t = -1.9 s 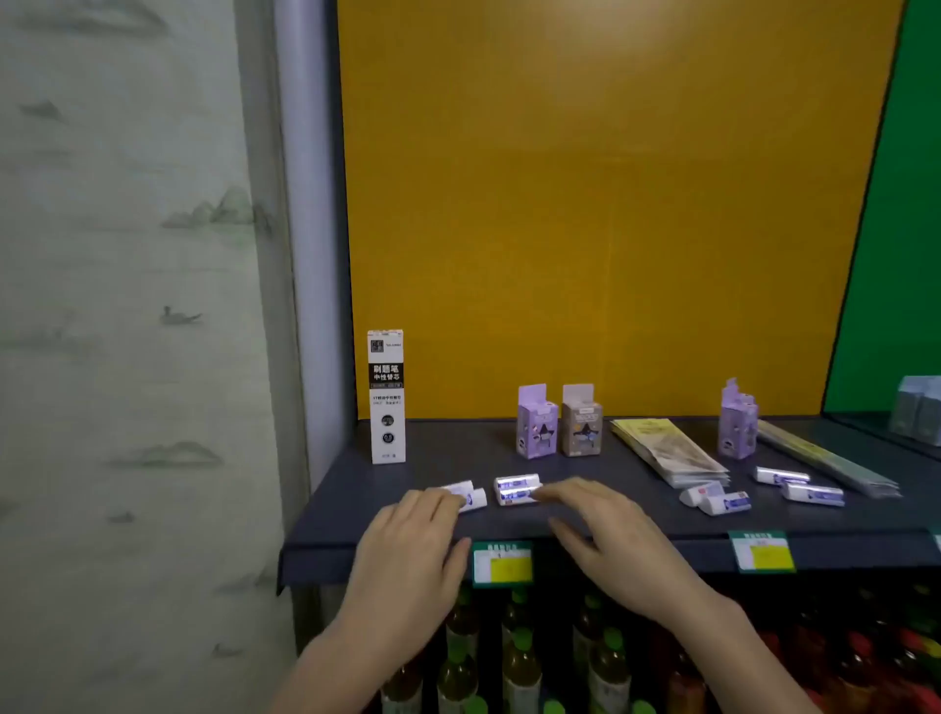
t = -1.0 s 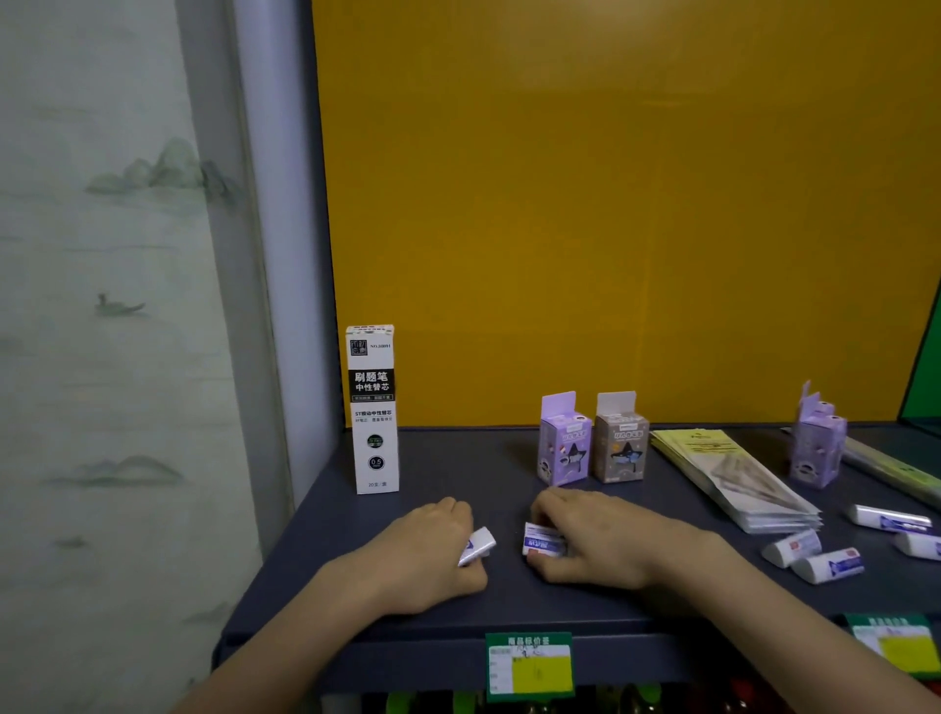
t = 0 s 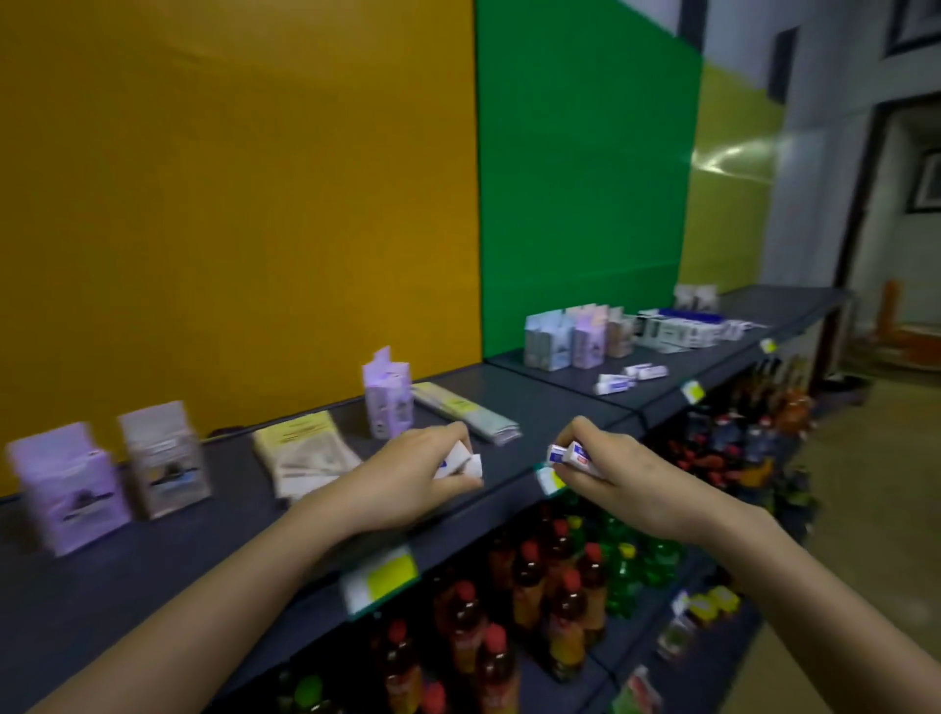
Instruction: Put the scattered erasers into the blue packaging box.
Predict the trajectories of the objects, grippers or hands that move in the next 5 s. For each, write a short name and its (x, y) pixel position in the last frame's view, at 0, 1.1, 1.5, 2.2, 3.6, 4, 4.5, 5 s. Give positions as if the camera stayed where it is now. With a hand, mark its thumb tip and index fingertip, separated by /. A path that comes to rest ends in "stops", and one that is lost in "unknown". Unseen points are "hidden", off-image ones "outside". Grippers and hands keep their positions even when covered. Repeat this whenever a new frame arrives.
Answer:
pair of white erasers in blue-printed sleeves: (459, 464) (742, 321) (745, 305) (695, 297) (655, 308) (655, 309) (663, 300) (664, 308)
pair of white erasers in blue-printed sleeves: (572, 458) (798, 327) (785, 310) (704, 296) (661, 306) (661, 309) (667, 304) (679, 296)
left hand: (489, 472)/(467, 467) (749, 329)/(732, 326) (749, 311)/(735, 310) (698, 303)/(688, 305) (661, 314)/(649, 311) (661, 315)/(649, 313) (661, 305)/(656, 302) (666, 313)/(655, 309)
right hand: (549, 463)/(561, 457) (785, 333)/(785, 332) (776, 314)/(770, 313) (700, 299)/(690, 297) (659, 306)/(652, 306) (660, 308)/(653, 310) (663, 308)/(657, 307) (671, 300)/(672, 302)

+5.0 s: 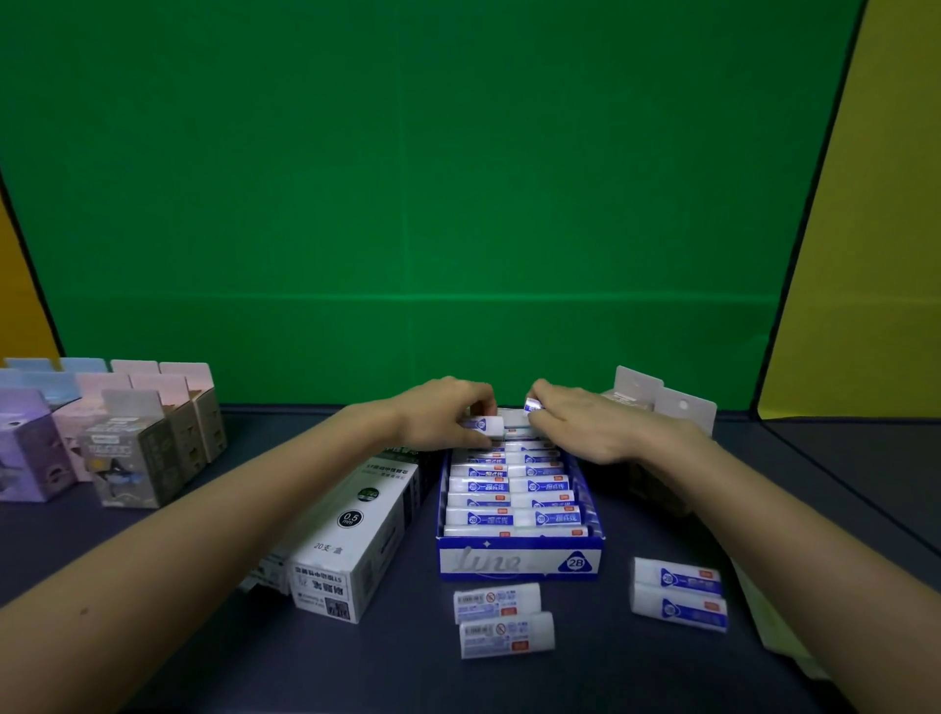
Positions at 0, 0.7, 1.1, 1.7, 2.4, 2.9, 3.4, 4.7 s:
pair of white erasers in blue-printed sleeves: (484, 425) (486, 420) (487, 434) (487, 439) (482, 447) (482, 447) (482, 447) hidden
pair of white erasers in blue-printed sleeves: (532, 408) (524, 432) (523, 439) (524, 438) (537, 448) (537, 448) (537, 448) hidden
pair of white erasers in blue-printed sleeves: (503, 620) (503, 620) (503, 620) (503, 620) (503, 620) (520, 620) (521, 589) (470, 404)
pair of white erasers in blue-printed sleeves: (678, 593) (678, 593) (678, 593) (678, 593) (678, 593) (676, 591) (660, 541) (540, 437)
left hand: (493, 440)/(488, 417) (491, 419)/(485, 412) (490, 435)/(491, 420) (480, 426)/(492, 429) (550, 627)/(527, 562) (523, 633)/(526, 584) (538, 620)/(517, 595) (474, 418)/(456, 420)
right hand: (523, 410)/(538, 415) (521, 437)/(513, 413) (535, 430)/(519, 430) (542, 430)/(522, 431) (639, 567)/(623, 531) (659, 612)/(646, 566) (653, 550)/(647, 524) (518, 434)/(521, 433)

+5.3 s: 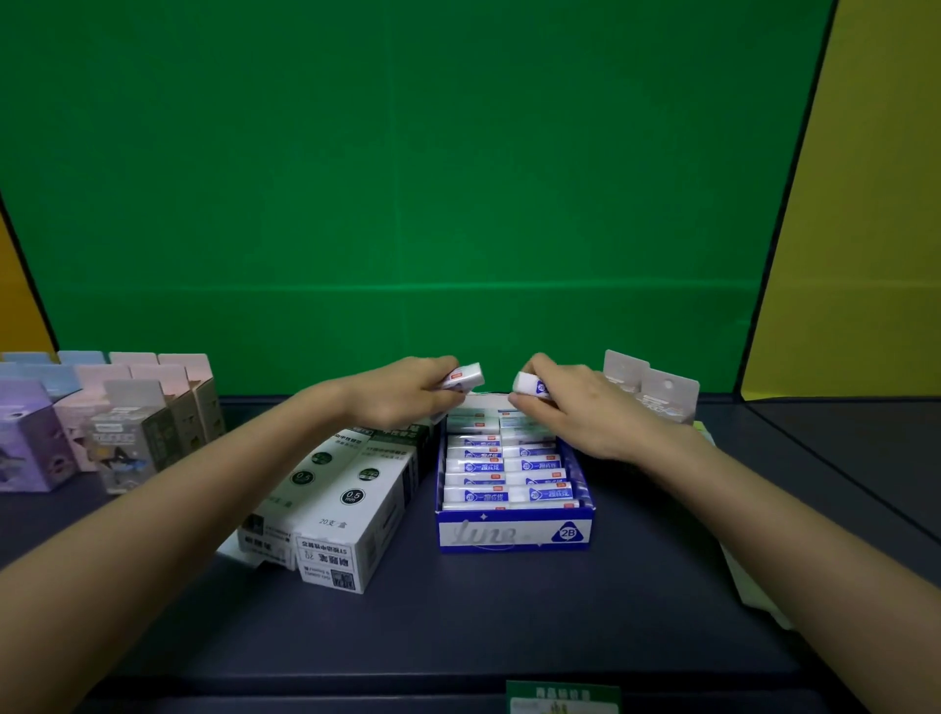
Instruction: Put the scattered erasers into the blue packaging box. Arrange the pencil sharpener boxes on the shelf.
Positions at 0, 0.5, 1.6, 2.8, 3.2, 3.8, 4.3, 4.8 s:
pair of white erasers in blue-printed sleeves: (460, 380) (443, 386) (470, 399) (478, 429) (482, 445) (485, 446) (478, 445) hidden
pair of white erasers in blue-printed sleeves: (532, 386) (478, 431) (507, 403) (520, 447) (523, 447) (522, 447) (529, 443) hidden
brown pencil sharpener box: (622, 378) (622, 378) (622, 378) (622, 378) (622, 378) (622, 378) (622, 378) (631, 395)
brown pencil sharpener box: (666, 402) (666, 402) (666, 402) (666, 402) (666, 402) (666, 402) (666, 402) (669, 424)
left hand: (466, 393)/(448, 399) (448, 400)/(429, 403) (480, 418)/(465, 425) (483, 439)/(478, 422) (484, 447)/(483, 425) (490, 441)/(489, 432) (562, 396)/(558, 358) (601, 425)/(607, 362)
right hand: (511, 393)/(528, 393) (461, 431)/(464, 418) (472, 417)/(465, 389) (533, 448)/(527, 436) (532, 443)/(524, 429) (528, 437)/(524, 432) (632, 378)/(646, 316) (635, 444)/(666, 401)

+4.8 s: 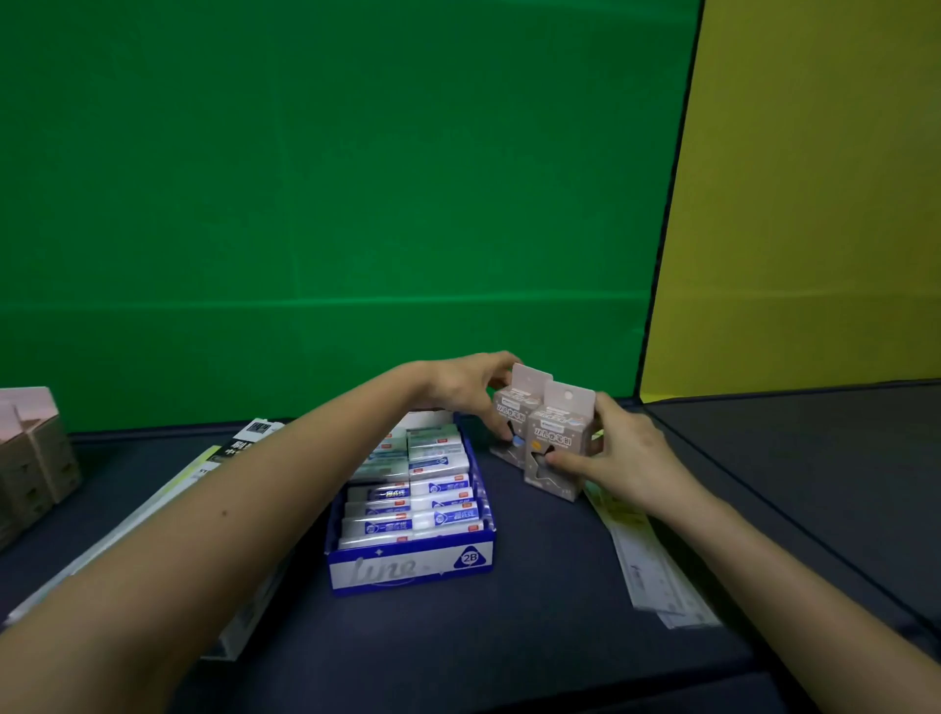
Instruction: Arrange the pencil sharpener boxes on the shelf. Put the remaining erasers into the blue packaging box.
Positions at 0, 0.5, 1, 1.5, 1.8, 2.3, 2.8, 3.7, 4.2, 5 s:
brown pencil sharpener box: (519, 415) (451, 318) outside hidden outside outside outside outside stops
brown pencil sharpener box: (559, 440) (529, 348) outside outside outside outside outside outside stops
left hand: (508, 439)/(515, 374) (441, 327)/(433, 291) outside outside outside outside outside outside outside outside
right hand: (538, 457)/(567, 411) (510, 347)/(523, 314) (132, 419)/(187, 329) outside outside outside outside outside outside outside

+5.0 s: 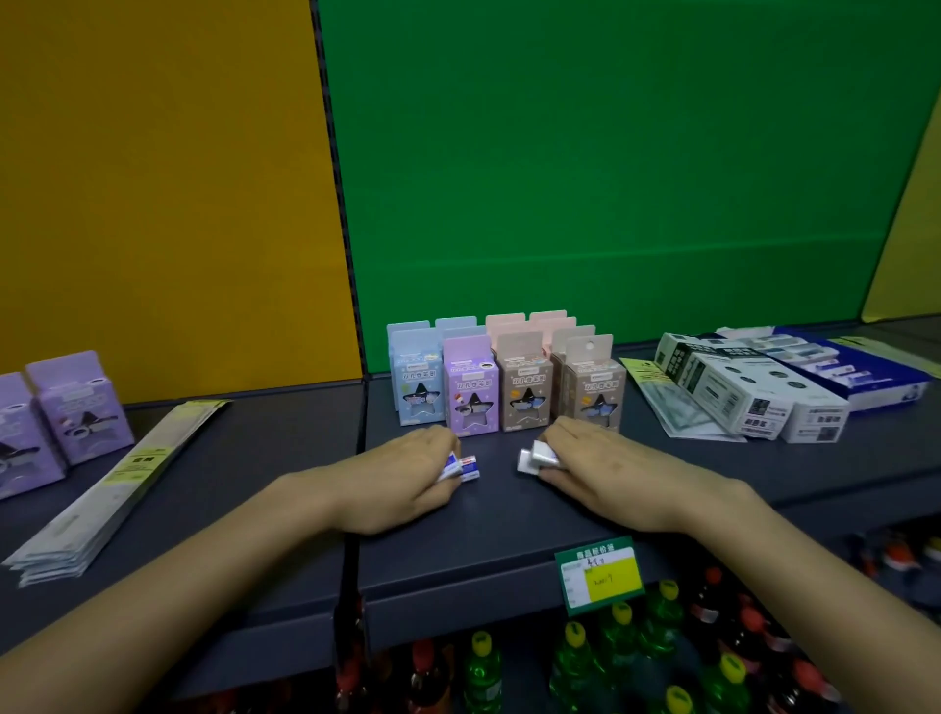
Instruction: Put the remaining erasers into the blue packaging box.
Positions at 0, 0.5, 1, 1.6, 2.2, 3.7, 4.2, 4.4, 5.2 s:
pair of white erasers in blue-printed sleeves: (459, 468) (592, 427) (856, 399) (817, 333) (784, 347) (817, 358) (814, 368) (820, 368) (824, 368)
pair of white erasers in blue-printed sleeves: (540, 458) (746, 433) outside (882, 329) (823, 354) (849, 348) (840, 364) stops
left hand: (466, 475)/(448, 471) (640, 447)/(606, 428) (908, 417)/(874, 410) (848, 353)/(824, 342) (813, 362)/(792, 351) (836, 357)/(821, 351) (833, 372)/(816, 361) (835, 367)/(822, 364) (834, 364)/(824, 370)
right hand: (533, 468)/(555, 464) (741, 443)/(767, 452) outside (886, 334)/(891, 335) (841, 354)/(816, 344) (867, 345)/(838, 339) (856, 370)/(834, 352) (861, 367)/(836, 357) (867, 352)/(849, 356)

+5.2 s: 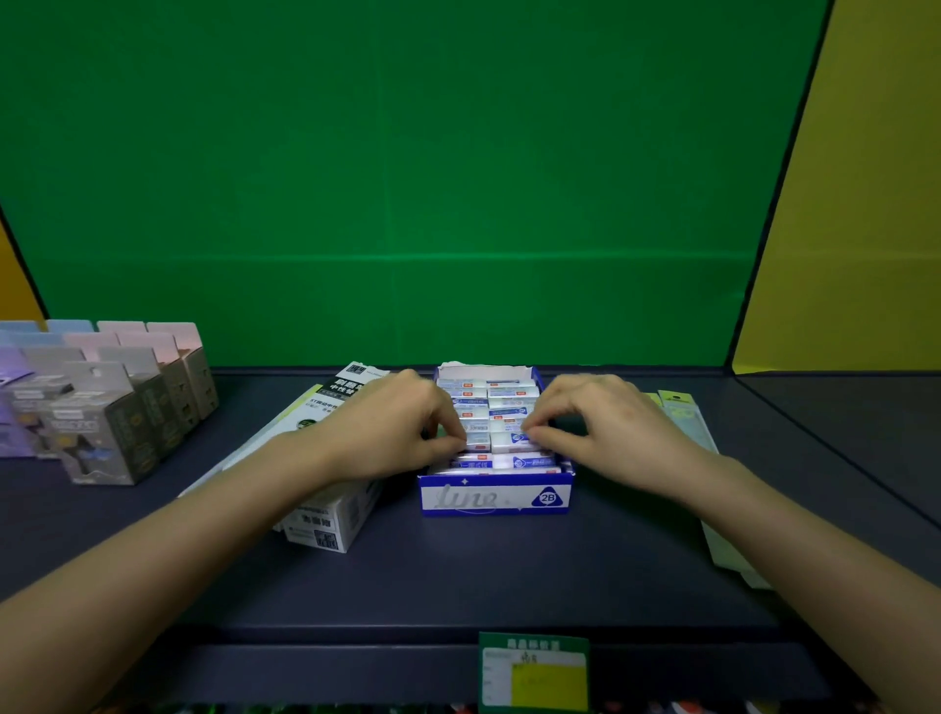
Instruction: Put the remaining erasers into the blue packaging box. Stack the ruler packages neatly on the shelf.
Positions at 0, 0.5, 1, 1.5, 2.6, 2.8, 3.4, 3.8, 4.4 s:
clear ruler in yellow-labelled sleeve: (694, 434) (713, 473) (759, 444) (850, 421) outside outside outside outside outside
clear ruler in yellow-labelled sleeve: hidden (724, 501) (729, 478) (714, 467) outside outside outside outside outside
left hand: (466, 438)/(467, 444) (585, 431)/(578, 428) (712, 462)/(663, 466) (738, 477)/(694, 447) outside outside outside outside outside
right hand: (525, 428)/(519, 429) (666, 467)/(735, 478) (734, 439)/(748, 469) (813, 412)/(829, 448) outside outside outside outside outside

